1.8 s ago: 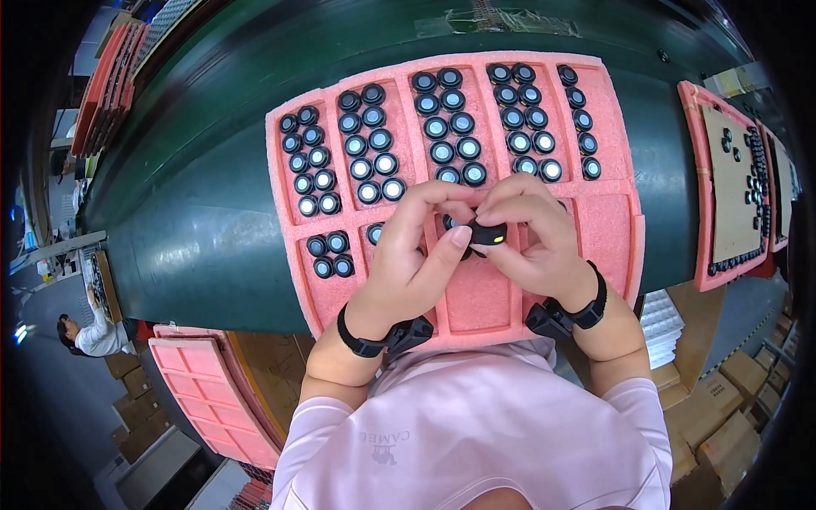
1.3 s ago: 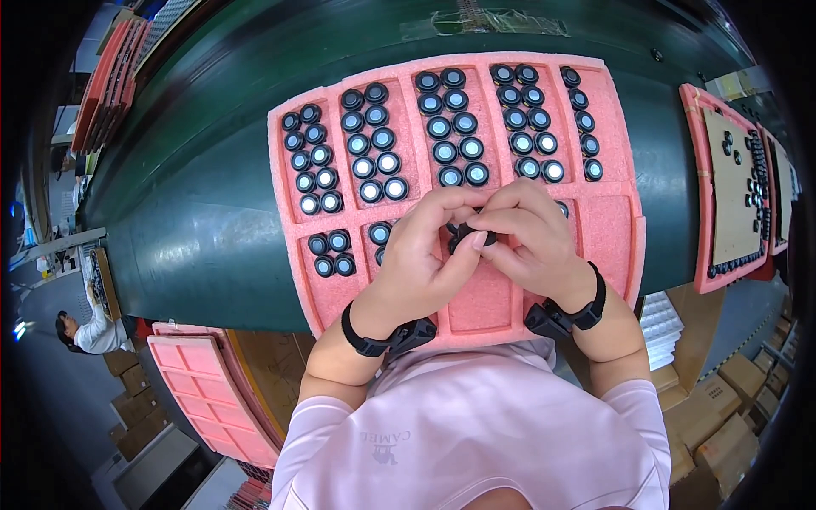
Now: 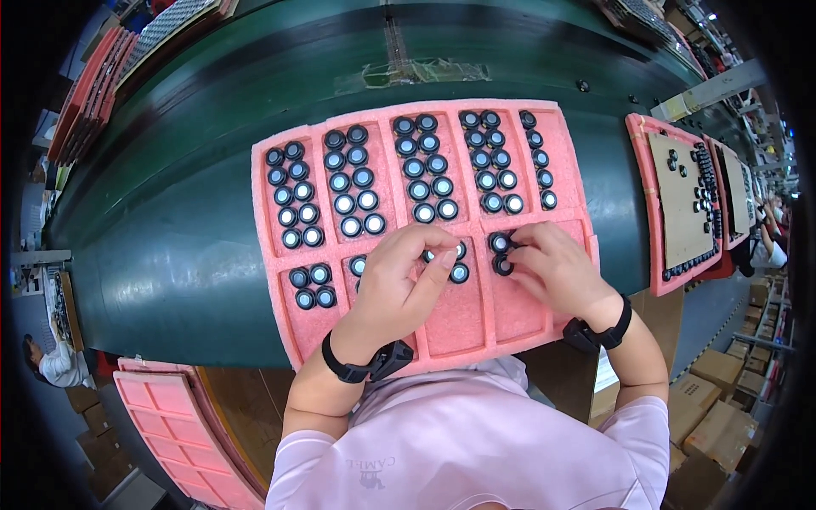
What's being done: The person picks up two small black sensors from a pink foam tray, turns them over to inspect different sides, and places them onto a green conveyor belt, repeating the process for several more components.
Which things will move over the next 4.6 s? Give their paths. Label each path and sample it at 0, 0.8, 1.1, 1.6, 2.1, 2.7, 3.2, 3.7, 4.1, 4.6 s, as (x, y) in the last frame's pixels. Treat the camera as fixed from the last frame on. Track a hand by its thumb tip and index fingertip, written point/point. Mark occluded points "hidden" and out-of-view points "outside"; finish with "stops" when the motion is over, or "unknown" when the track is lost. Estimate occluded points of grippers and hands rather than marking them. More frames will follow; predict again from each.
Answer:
small round black sensor: (583, 85) (570, 74) (551, 113) (478, 263) (484, 244) (492, 241) (482, 247) (491, 246) (481, 248) (478, 250)
left hand: (450, 255)/(450, 243) (442, 251)/(445, 244) (428, 256)/(440, 253) (453, 273)/(437, 245) (454, 272)/(452, 251) (432, 264)/(434, 238) (449, 278)/(447, 252) (452, 274)/(454, 248) (452, 265)/(449, 252) (454, 265)/(450, 251)
right hand: (523, 270)/(522, 256) (560, 77)/(561, 68) (561, 103)/(533, 102) (484, 234)/(442, 235) (474, 251)/(445, 241) (456, 288)/(457, 239) (453, 284)/(457, 246) (468, 272)/(470, 247) (463, 270)/(464, 254) (457, 271)/(460, 256)

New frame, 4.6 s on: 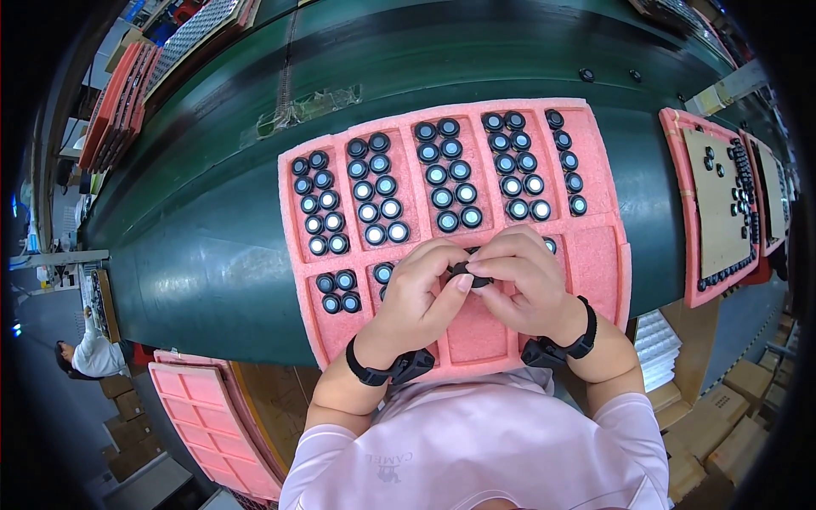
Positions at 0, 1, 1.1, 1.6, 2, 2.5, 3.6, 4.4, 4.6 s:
small round black sensor: (473, 274) (550, 272) stops
small round black sensor: (635, 75) (635, 75) (635, 75) (635, 75) (593, 68) hidden (451, 290) (458, 290) (462, 292)
small round black sensor: (587, 75) (587, 75) (587, 75) (587, 75) (587, 75) (500, 65) (448, 273) (456, 276) (464, 277)
left hand: (471, 276)/(468, 261) (533, 457)/(560, 458) (533, 478)/(561, 477) outside outside/(548, 497) outside/(542, 503) (468, 274)/(455, 245) (481, 308)/(465, 261) (465, 290)/(469, 261)
right hand: (475, 282)/(474, 269) (560, 284)/(555, 274) (564, 283)/(560, 271) (609, 110)/(606, 96) (598, 70)/(595, 58) (518, 64)/(512, 51) (483, 253)/(453, 238) (479, 291)/(452, 256) (467, 311)/(449, 266)

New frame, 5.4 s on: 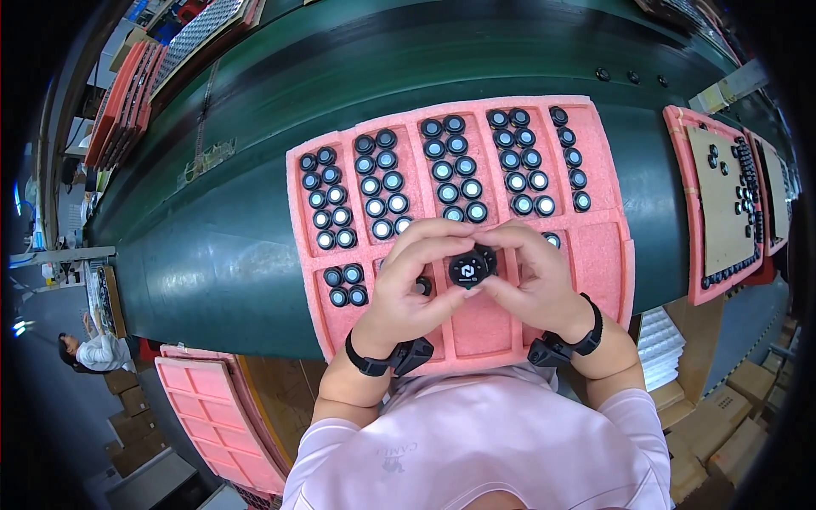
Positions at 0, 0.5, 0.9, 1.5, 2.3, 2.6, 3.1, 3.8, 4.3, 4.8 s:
small round black sensor: (483, 260) (496, 249) (495, 249) (494, 254) (495, 256) (494, 258) (538, 246) (586, 243) stops
small round black sensor: (468, 269) (457, 255) (460, 256) (459, 259) (457, 262) (457, 264) (459, 259) (489, 278) (545, 299) (593, 261)
left hand: (473, 289)/(470, 242) (462, 278)/(450, 229) (464, 278)/(452, 230) (453, 268)/(456, 242) (464, 272)/(457, 250) (464, 270)/(457, 252) (465, 270)/(459, 245) (495, 292)/(494, 260) (531, 310)/(551, 287) (521, 314)/(537, 290)
right hand: (481, 283)/(477, 239) (493, 277)/(493, 228) (492, 277)/(491, 224) (492, 268)/(493, 241) (492, 270)/(491, 243) (490, 270)/(490, 251) (533, 259)/(528, 230) (595, 256)/(595, 247) (570, 304)/(572, 280) (601, 279)/(601, 264)

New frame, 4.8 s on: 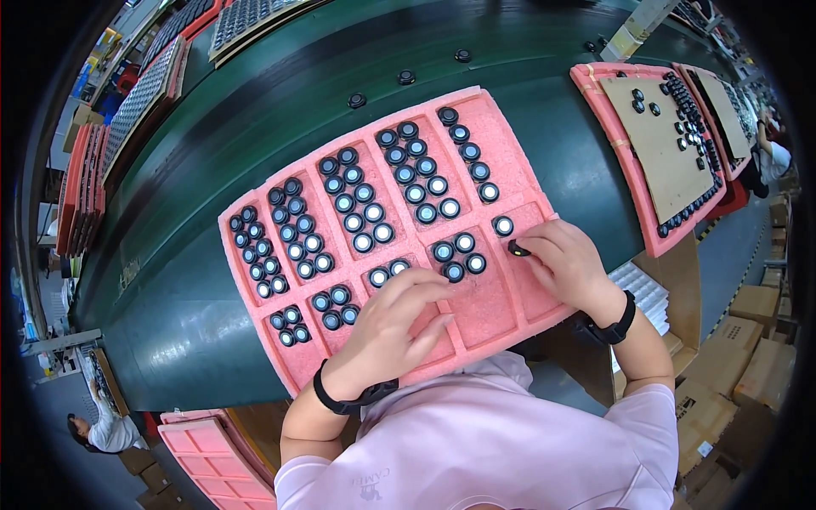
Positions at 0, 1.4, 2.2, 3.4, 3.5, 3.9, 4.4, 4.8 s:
small round black sensor: (357, 99) (357, 99) (253, 115) (291, 368) (310, 324) (339, 292) (358, 282) (359, 287)
small round black sensor: (405, 76) (405, 76) (410, 54) (542, 121) stops
small round black sensor: (463, 56) (423, 64) hidden (556, 136) stops
left hand: (442, 320)/(448, 294) (302, 121)/(300, 117) (292, 122)/(289, 111) (352, 290)/(338, 277) (360, 288)/(346, 272) (373, 296)/(362, 277) (361, 292)/(351, 266) (373, 300)/(360, 273)
right hand: (532, 262)/(526, 248) (427, 71)/(416, 59) (432, 70)/(418, 59) (371, 269)/(351, 251) (381, 260)/(367, 245) (381, 282)/(365, 259) (384, 301)/(363, 262) (385, 300)/(363, 267)

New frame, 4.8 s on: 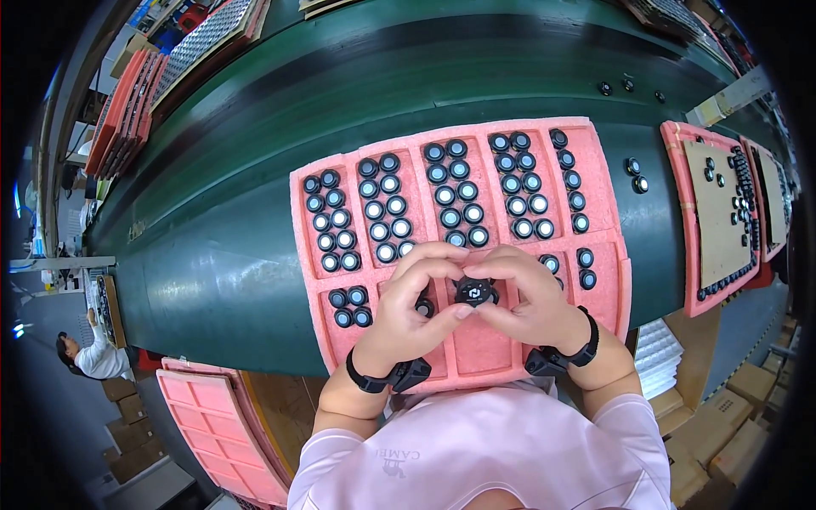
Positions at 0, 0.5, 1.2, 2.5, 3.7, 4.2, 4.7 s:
small round black sensor: (474, 291) (472, 297) (476, 298) (588, 298) stops
small round black sensor: (604, 88) (604, 88) (604, 88) (604, 88) (604, 88) (543, 69) (564, 68)
small round black sensor: (627, 84) (627, 84) (627, 84) (627, 84) (627, 84) (610, 59) (666, 139)
small round black sensor: (659, 96) (659, 96) (659, 96) (659, 96) (585, 80) hidden hidden
left hand: (464, 302)/(461, 274) (463, 307)/(464, 283) (463, 298)/(466, 284) (469, 294)/(475, 288) (490, 91)/(478, 93) (492, 98)/(482, 80) (470, 84)/(463, 77)
right hand: (474, 305)/(468, 269) (477, 301)/(473, 278) (474, 302)/(473, 287) (597, 314)/(595, 306) (582, 84)/(579, 69) (537, 86)/(523, 74) (624, 142)/(617, 128)

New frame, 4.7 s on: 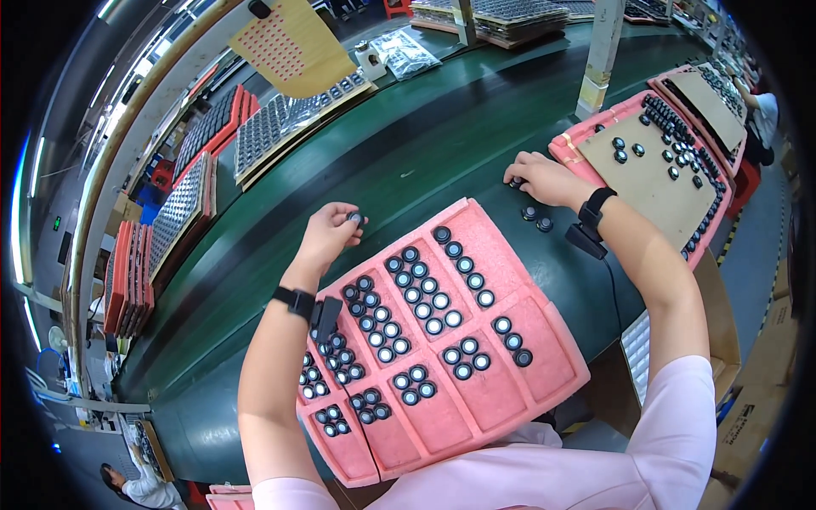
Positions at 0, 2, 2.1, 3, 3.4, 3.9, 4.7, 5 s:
small round black sensor: (356, 219) (355, 399) (355, 399) (354, 404) (354, 405) (354, 407) (463, 385) (526, 375)
small round black sensor: (516, 182) (510, 199) stops
left hand: (360, 222)/(357, 216) (387, 400)/(383, 394) (385, 401)/(382, 395) (392, 405)/(378, 390) (390, 400)/(380, 387) (387, 399)/(390, 388) (380, 400)/(394, 386) (385, 395)/(398, 386)
right hand: (521, 188)/(508, 180) (401, 408)/(384, 380) (401, 407)/(383, 378) (398, 405)/(379, 386) (399, 403)/(386, 389) (397, 400)/(383, 391) (489, 390)/(478, 378) (552, 380)/(541, 373)

